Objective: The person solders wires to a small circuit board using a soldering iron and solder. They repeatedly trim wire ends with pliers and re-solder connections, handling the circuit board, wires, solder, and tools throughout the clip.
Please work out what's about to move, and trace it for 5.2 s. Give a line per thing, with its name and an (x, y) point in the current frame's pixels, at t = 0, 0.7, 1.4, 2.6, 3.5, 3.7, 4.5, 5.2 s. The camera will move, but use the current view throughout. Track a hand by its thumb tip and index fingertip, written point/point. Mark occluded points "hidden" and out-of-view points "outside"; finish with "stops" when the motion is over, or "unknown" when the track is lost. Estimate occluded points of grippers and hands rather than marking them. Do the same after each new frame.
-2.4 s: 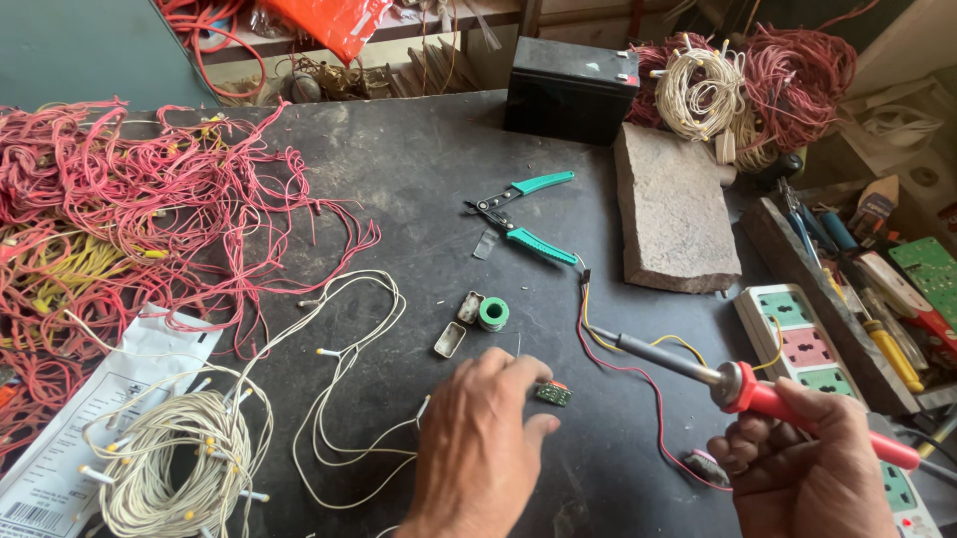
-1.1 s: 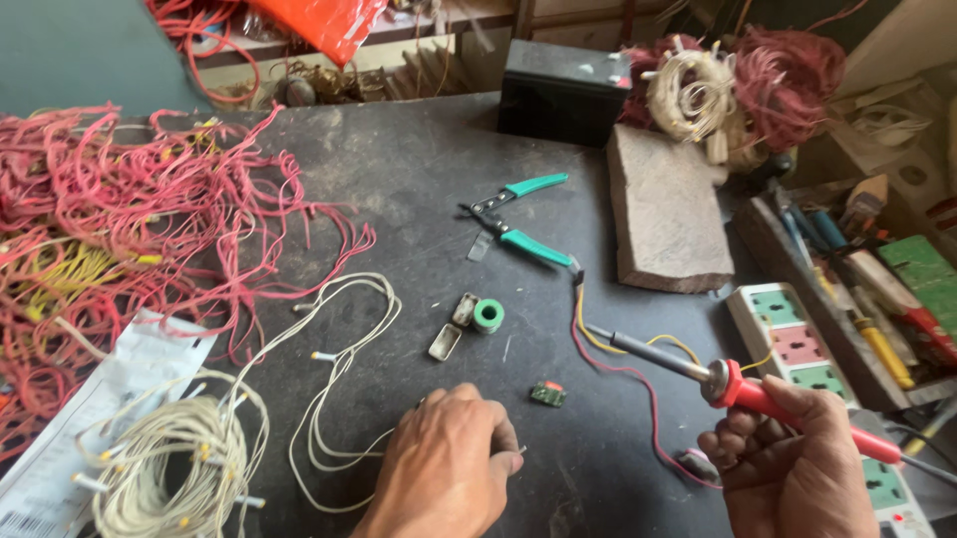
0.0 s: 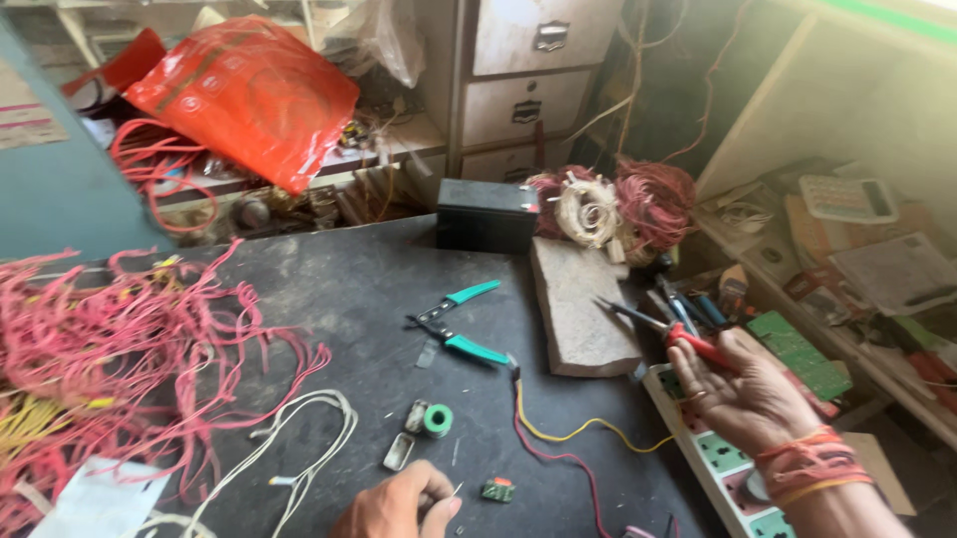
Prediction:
green-handled wire cutter pliers: (447, 323) (447, 323) (515, 424) (481, 434) (504, 462) (506, 466) stops
white string-light wire: (321, 456) (300, 501) (270, 439) (304, 505) (296, 512) (295, 517) (292, 524) (293, 525)
left hand: (452, 504)/(442, 492) (444, 472)/(435, 453) (417, 418)/(411, 427) (425, 431)/(427, 436) (441, 440)/(450, 442) (446, 442)/(447, 443) (448, 446)/(447, 454) (449, 445)/(446, 453)
right hand: (735, 332)/(715, 332) (475, 348)/(486, 321) (564, 432)/(573, 456) (522, 448)/(473, 430) (531, 521)/(493, 444) (533, 512)/(514, 448) (533, 529)/(500, 451) (525, 522)/(492, 469)

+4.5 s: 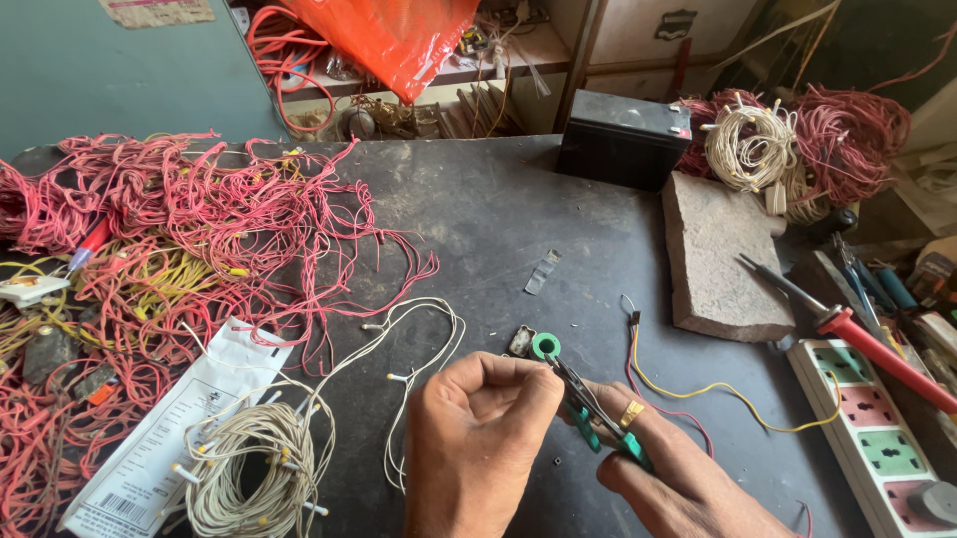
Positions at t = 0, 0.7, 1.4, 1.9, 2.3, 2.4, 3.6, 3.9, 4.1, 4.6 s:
red-handled soldering iron: (839, 323) (839, 323) (839, 323) (839, 323) (839, 323) (839, 323) (806, 328) (854, 338) (877, 386) (746, 468)
green-handled wire cutter pliers: (591, 412) (593, 412) (590, 286) (544, 265) stops
white string-light wire: (399, 411) (399, 412) (399, 403) (384, 424) (391, 470) (393, 468) (409, 360) (404, 373) (380, 424) (394, 470)
left hand: (554, 373)/(548, 382) (555, 373)/(547, 380) (537, 391)/(533, 401) (540, 445)/(535, 444) (548, 440)/(539, 429) (552, 431)/(545, 420) (523, 425)/(515, 415) (538, 425)/(531, 411) (546, 421)/(538, 409) (561, 422)/(557, 411)
right hand: (614, 475)/(589, 392) (605, 465)/(577, 408) (582, 314)/(578, 271) (582, 309)/(589, 274) (613, 456)/(609, 413) (601, 446)/(591, 412) (907, 378)/(855, 366) (929, 371)/(891, 367) outside/(956, 412) (821, 467)/(799, 476)

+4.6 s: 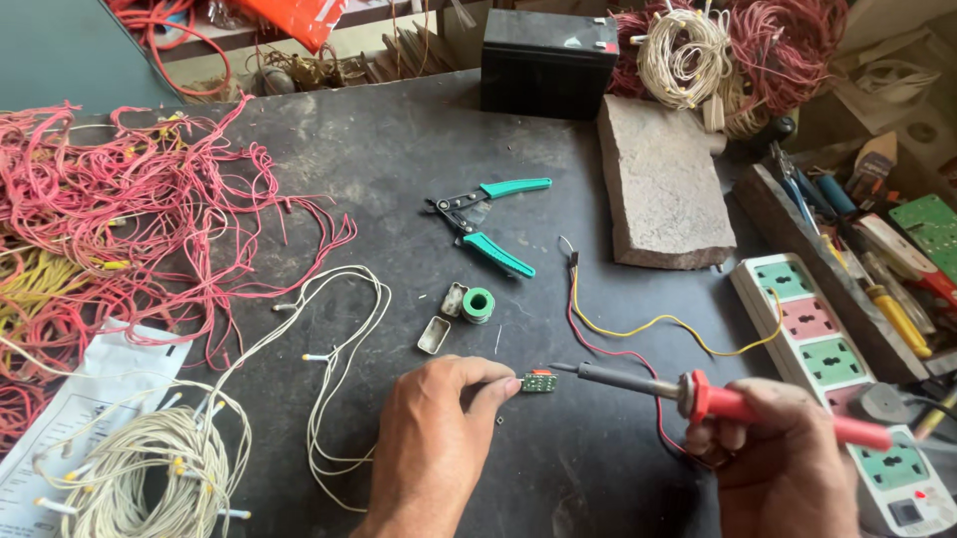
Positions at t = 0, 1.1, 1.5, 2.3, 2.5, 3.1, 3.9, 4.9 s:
red-handled soldering iron: (698, 398) (672, 400) (671, 399) (670, 398) (669, 398) (669, 398) (669, 397) (682, 400)
right hand: (772, 385)/(751, 396) (738, 391)/(719, 401) (733, 390)/(715, 402) (734, 388)/(716, 399) (733, 387)/(714, 400) (733, 386)/(718, 401) (733, 386)/(718, 399) (745, 389)/(728, 400)

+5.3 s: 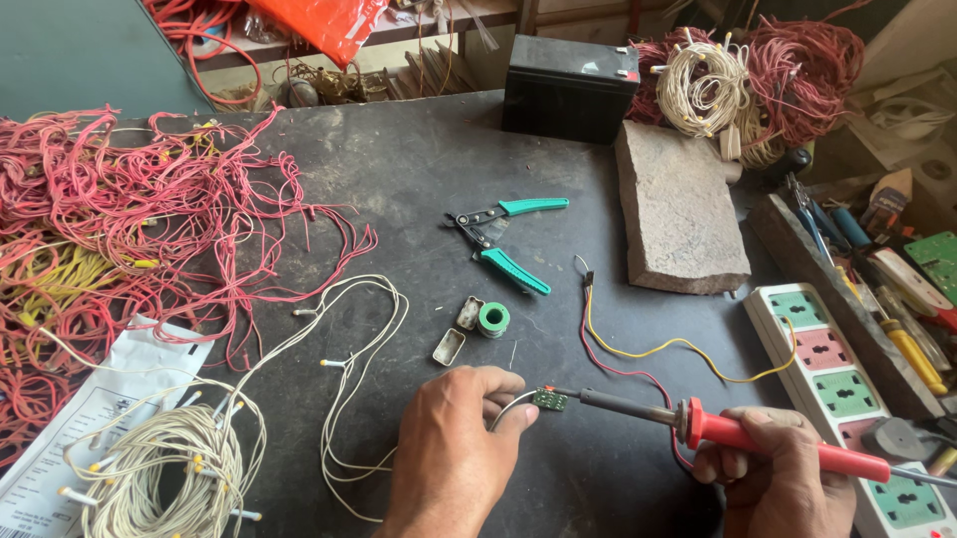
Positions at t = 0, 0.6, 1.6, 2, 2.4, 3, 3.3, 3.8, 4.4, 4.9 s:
red-handled soldering iron: (695, 423) (698, 423) (708, 424) (708, 424) (735, 402) (733, 373) (707, 318) (873, 251) (800, 248) (813, 240)
white string-light wire: (356, 465) (354, 465) (449, 469) (439, 418) (457, 398) (382, 385) (372, 391) (389, 345) (393, 339) (388, 366)
left hand: (533, 407)/(516, 384) (524, 405)/(515, 397) (436, 465)/(441, 455) (466, 419)/(456, 395) (478, 397)/(479, 384) (477, 418)/(469, 403) (498, 426)/(499, 405) (500, 411)/(499, 394) (487, 416)/(480, 405) (509, 417)/(500, 399)
right hand: (765, 417)/(741, 424) (773, 418)/(751, 424) (779, 417)/(759, 423) (781, 418)/(758, 426) (806, 388)/(788, 402) (808, 362)/(780, 369) (787, 349)/(736, 324) (951, 298)/(881, 275) (868, 254)/(807, 255) (879, 238)/(814, 250)

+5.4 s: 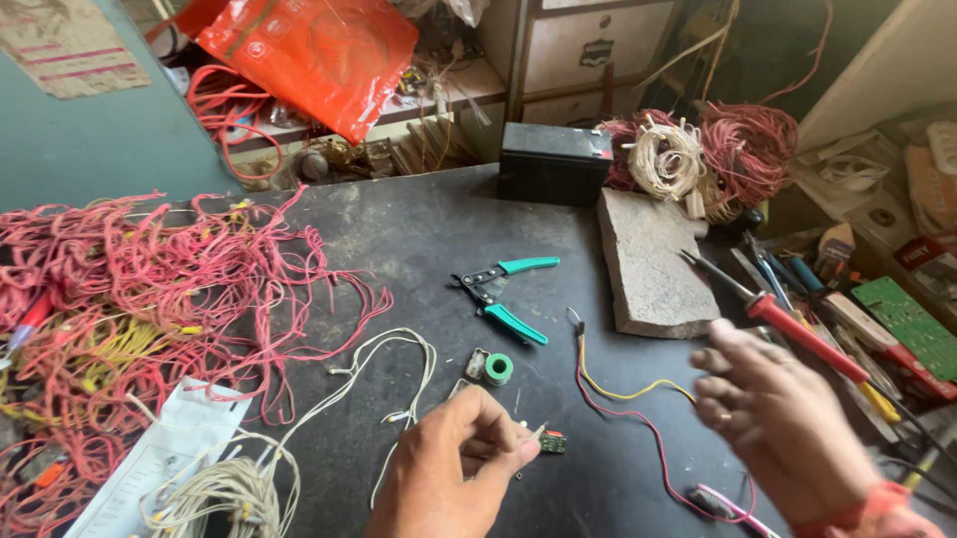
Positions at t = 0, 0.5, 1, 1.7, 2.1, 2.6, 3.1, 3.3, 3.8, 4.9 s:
green-handled wire cutter pliers: (493, 290) (493, 290) (493, 290) (493, 290) (493, 290) (516, 267) (596, 431) (556, 435) (550, 438) (550, 447)
white string-light wire: (411, 418) (411, 412) (411, 417) (411, 419) (416, 399) (418, 392) (425, 379) stops
left hand: (524, 445)/(500, 444) (521, 439)/(492, 438) (528, 441)/(509, 429) (524, 443)/(518, 419) (504, 416)/(497, 403) (496, 404)/(483, 399) (492, 383)/(483, 383) (497, 384)/(489, 387) (507, 387)/(498, 393) (507, 396)/(501, 399)
right hand: (735, 335)/(715, 343) (580, 413)/(567, 406) (561, 431)/(550, 435) (563, 446)/(547, 427) (552, 344)/(544, 302) (519, 311)/(516, 259) (611, 447)/(573, 430) (574, 474)/(543, 445) (584, 446)/(549, 450) (563, 509)/(559, 488)

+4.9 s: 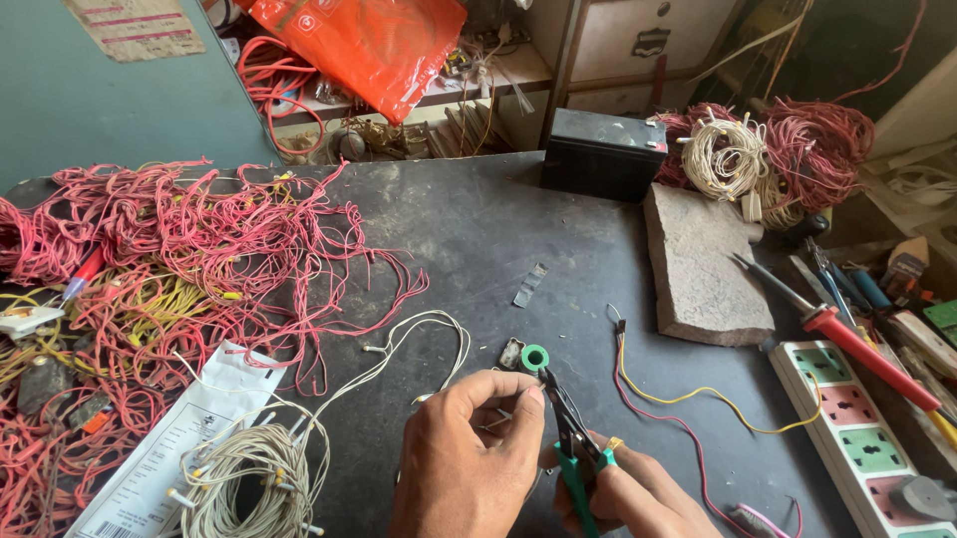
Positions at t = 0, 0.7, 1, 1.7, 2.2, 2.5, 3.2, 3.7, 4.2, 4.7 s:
green-handled wire cutter pliers: (577, 444) (574, 443) (577, 435) (575, 444) (578, 444) (577, 446) (588, 436) (588, 445) (595, 441) (660, 410)
white string-light wire: (456, 365) (458, 364) (458, 362) (458, 363) (459, 362) (458, 364) (459, 363) (461, 362) (462, 362) (451, 398)
left hand: (539, 388)/(531, 390) (538, 386)/(532, 391) (537, 379)/(529, 383) (540, 389)/(532, 393) (540, 387)/(530, 394) (540, 386)/(531, 391) (548, 383)/(536, 388) (543, 374)/(534, 390) (543, 374)/(539, 390) (575, 405)/(566, 415)
right hand: (583, 508)/(580, 487) (582, 501)/(574, 440) (582, 497)/(563, 447) (583, 504)/(575, 440) (584, 491)/(575, 448) (602, 469)/(565, 447) (612, 476)/(595, 446) (608, 481)/(587, 423) (605, 474)/(591, 407) (593, 426)/(584, 409)

